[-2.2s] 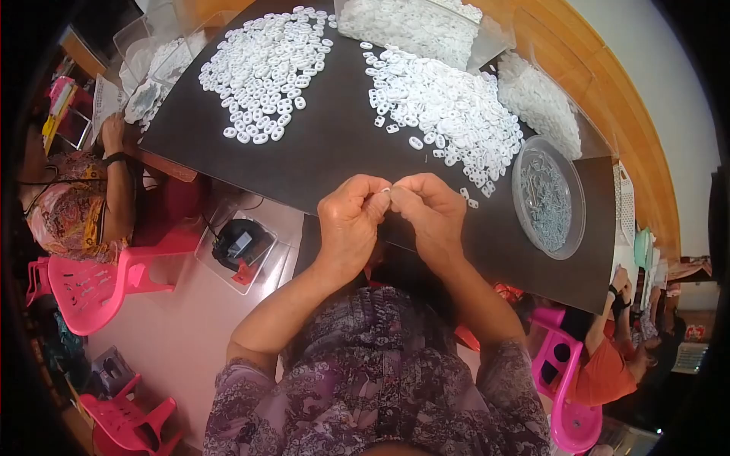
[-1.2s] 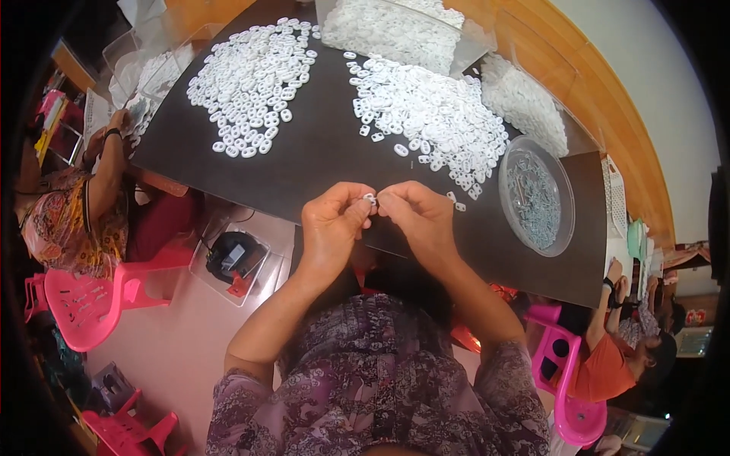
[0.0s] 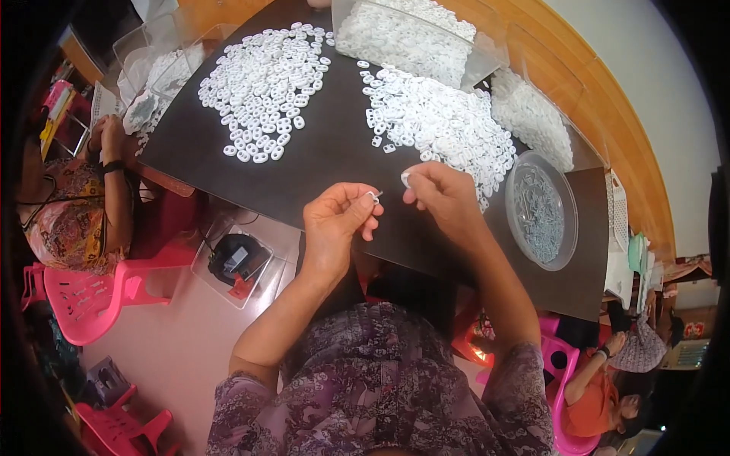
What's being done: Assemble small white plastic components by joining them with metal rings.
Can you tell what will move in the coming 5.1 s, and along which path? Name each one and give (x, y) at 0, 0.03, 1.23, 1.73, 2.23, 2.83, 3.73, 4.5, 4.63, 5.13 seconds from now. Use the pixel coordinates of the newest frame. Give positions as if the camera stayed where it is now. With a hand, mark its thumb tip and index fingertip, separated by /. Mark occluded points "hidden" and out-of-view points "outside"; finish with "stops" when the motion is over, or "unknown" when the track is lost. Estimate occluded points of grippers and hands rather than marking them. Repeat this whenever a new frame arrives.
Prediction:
small white plastic buckle insert: (372, 197) (371, 196) (367, 202) (371, 209) (369, 210) (373, 212) (381, 211) (378, 226) (378, 226) (381, 232)
white oval two-hole plastic shell: (406, 178) (404, 181) (387, 209) (389, 201) (381, 202) (375, 206) (383, 209) (380, 217) stops
thin metal spring pin: (380, 194) (379, 191) (375, 201) (379, 208) (375, 208) hidden hidden hidden hidden hidden
left hand: (371, 194)/(375, 192) (369, 192)/(374, 191) (364, 200)/(370, 198) (370, 210)/(374, 203) (369, 211)/(372, 203) (371, 213)/(373, 193) (375, 207)/(379, 200) (371, 224)/(371, 201) (372, 224)/(369, 201) (375, 229)/(373, 205)
right hand: (412, 178)/(406, 179) (412, 181)/(403, 182) (391, 209)/(382, 198) (398, 201)/(395, 188) (391, 201)/(389, 191) (389, 208)/(381, 200) (385, 222)/(389, 202) (393, 221)/(388, 205) stops

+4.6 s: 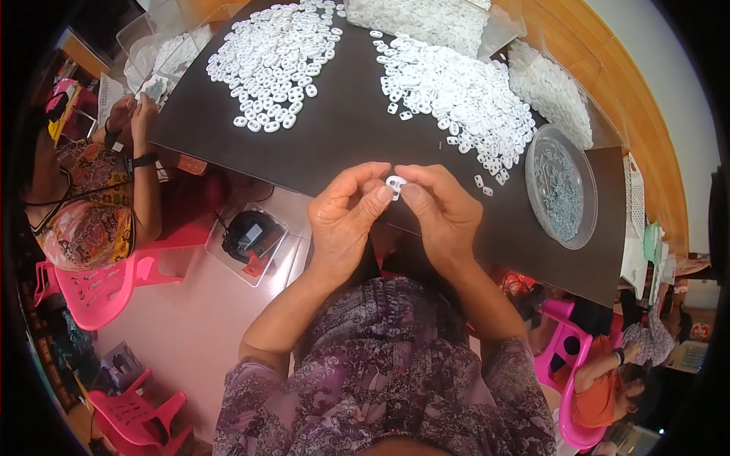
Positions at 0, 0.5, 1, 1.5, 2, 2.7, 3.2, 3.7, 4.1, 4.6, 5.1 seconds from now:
small white plastic buckle insert: (394, 194) (397, 200) (391, 197) (388, 196) (385, 198) (383, 194) (382, 199) (383, 194) (387, 197) (381, 203) (381, 206)
white oval two-hole plastic shell: (396, 182) (393, 184) (388, 185) (385, 185) (381, 187) (383, 185) (382, 187) (383, 186) (384, 187) (377, 195) (379, 201)
left hand: (387, 191)/(385, 168) (391, 196)/(389, 172) (387, 191)/(382, 171) (377, 190)/(378, 173) (372, 191)/(374, 179) (371, 188)/(377, 174) (368, 187)/(374, 178) (370, 182)/(377, 178) (375, 194)/(378, 173) (369, 197)/(370, 179) (372, 203)/(373, 187)
right hand: (410, 188)/(404, 174) (408, 187)/(403, 177) (402, 188)/(397, 179) (387, 205)/(392, 177) (387, 202)/(392, 181) (384, 201)/(391, 180) (381, 205)/(393, 181) (382, 201)/(389, 179) (383, 205)/(395, 177) (371, 208)/(386, 185) (374, 210)/(388, 190)

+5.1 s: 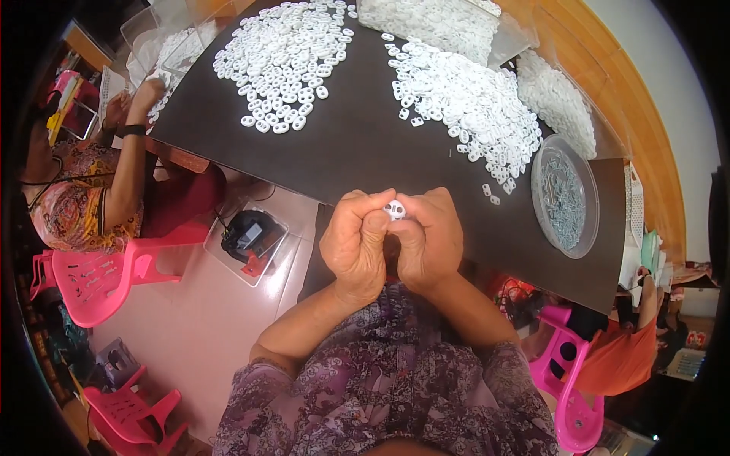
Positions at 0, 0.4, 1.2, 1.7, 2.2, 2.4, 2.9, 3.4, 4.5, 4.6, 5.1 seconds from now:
small white plastic buckle insert: (396, 214) (401, 206) (412, 214) (405, 206) hidden hidden hidden hidden hidden hidden hidden
white oval two-hole plastic shell: (394, 209) (401, 201) (411, 209) (405, 204) (441, 189) hidden hidden hidden hidden hidden hidden
left hand: (387, 211)/(387, 195) (388, 200)/(393, 190) (400, 211)/(401, 198) (395, 204)/(393, 196) (409, 202)/(414, 175) (394, 193)/(395, 171) (429, 154)/(434, 148) (401, 126)/(400, 123) (423, 153)/(420, 149) (425, 156)/(423, 150) (433, 178)/(438, 173)
right hand: (388, 218)/(404, 198) (392, 209)/(407, 190) (397, 218)/(418, 196) (392, 209)/(411, 194) (452, 192)/(464, 187) (607, 137)/(605, 133) (497, 148)/(498, 142) (449, 153)/(453, 153) (481, 178)/(484, 173) (479, 178)/(482, 173) (464, 186)/(466, 180)

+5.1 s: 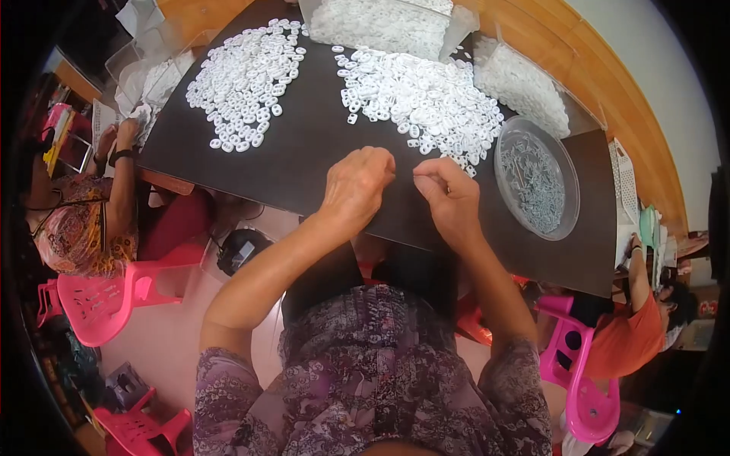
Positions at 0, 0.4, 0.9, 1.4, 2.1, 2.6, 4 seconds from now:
small white plastic buckle insert: hidden (367, 188) (362, 188) (357, 192) (359, 195) (362, 194) (353, 178)
thin metal spring pin: hidden (377, 188) (371, 190) (367, 193) (369, 196) (370, 196) (364, 180)
left hand: (386, 174)/(389, 169) (375, 194)/(376, 186) (367, 195)/(370, 182) (361, 199)/(364, 186) (363, 202)/(365, 188) (366, 201)/(367, 185) (360, 186)/(362, 172)
right hand: (419, 179)/(420, 172) (389, 195)/(388, 187) (382, 198)/(383, 185) (378, 202)/(379, 188) (379, 205)/(381, 190) (379, 203)/(378, 196) (412, 130)/(410, 129)

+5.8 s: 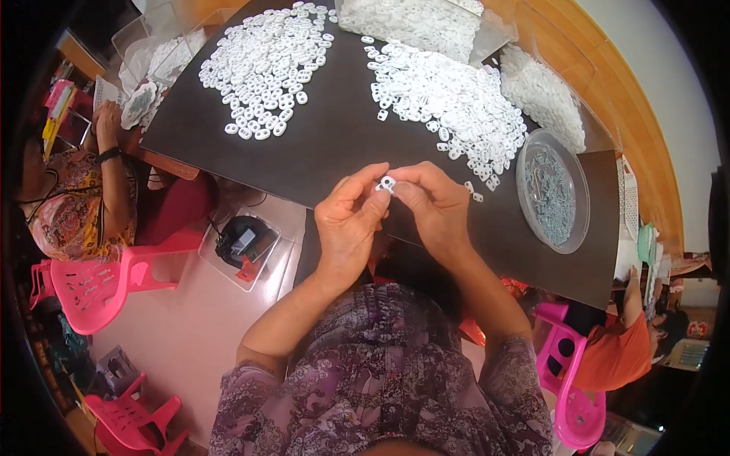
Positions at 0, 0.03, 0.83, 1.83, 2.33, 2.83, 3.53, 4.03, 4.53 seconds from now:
small white plastic buckle insert: (380, 188) (380, 188) (387, 199) (390, 201) (383, 198) (383, 201) (382, 203) hidden hidden
white oval two-hole plastic shell: (388, 184) (388, 184) (390, 191) (389, 192) (384, 194) (385, 197) (382, 201) (449, 170) (608, 95)
small white plastic buckle insert: (382, 115) (382, 115) (382, 115) (382, 115) (382, 115) (382, 115) (382, 115) (382, 115) (391, 137)
left hand: (385, 192)/(383, 167) (384, 192)/(384, 167) (381, 197)/(384, 179) (382, 199)/(385, 179) (379, 197)/(378, 181) (372, 198)/(379, 186) (371, 199)/(376, 193) (374, 137)/(373, 130) (384, 119)/(373, 114)
right hand: (402, 186)/(395, 175) (403, 186)/(395, 176) (395, 208)/(394, 182) (388, 207)/(396, 181) (381, 204)/(392, 182) (378, 207)/(391, 186) (375, 205)/(388, 191) (459, 178)/(461, 169) (611, 98)/(612, 94)

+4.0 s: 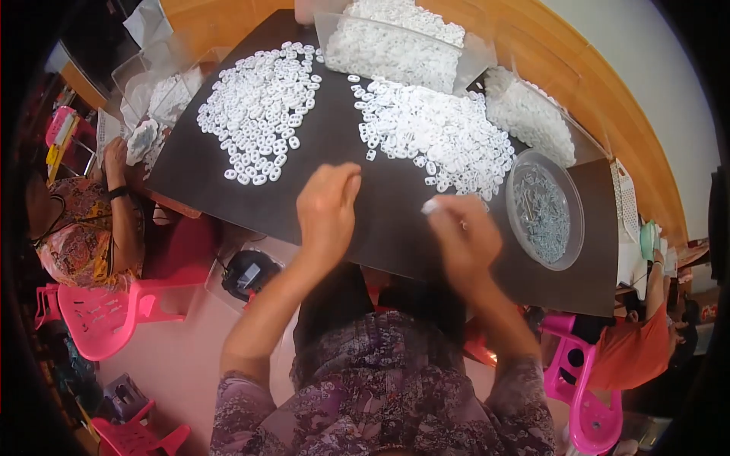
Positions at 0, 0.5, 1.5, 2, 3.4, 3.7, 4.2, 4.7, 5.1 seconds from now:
white oval two-hole plastic shell: (430, 206) (587, 104) hidden hidden hidden hidden hidden hidden hidden
small white plastic buckle insert: (371, 155) (379, 176) (396, 217) (384, 222) (377, 221) (375, 223) stops
left hand: (359, 180)/(357, 173) (370, 158)/(358, 155) (400, 228)/(397, 204) (392, 218)/(390, 218) (383, 222)/(384, 219) (383, 223)/(383, 222) stops
right hand: (440, 213)/(441, 204) (590, 107)/(591, 102) (410, 219)/(407, 224) (491, 221)/(490, 213) (524, 213)/(525, 212) (526, 216)/(527, 211) (517, 218)/(519, 220) (519, 220)/(521, 218) (529, 205)/(531, 201)

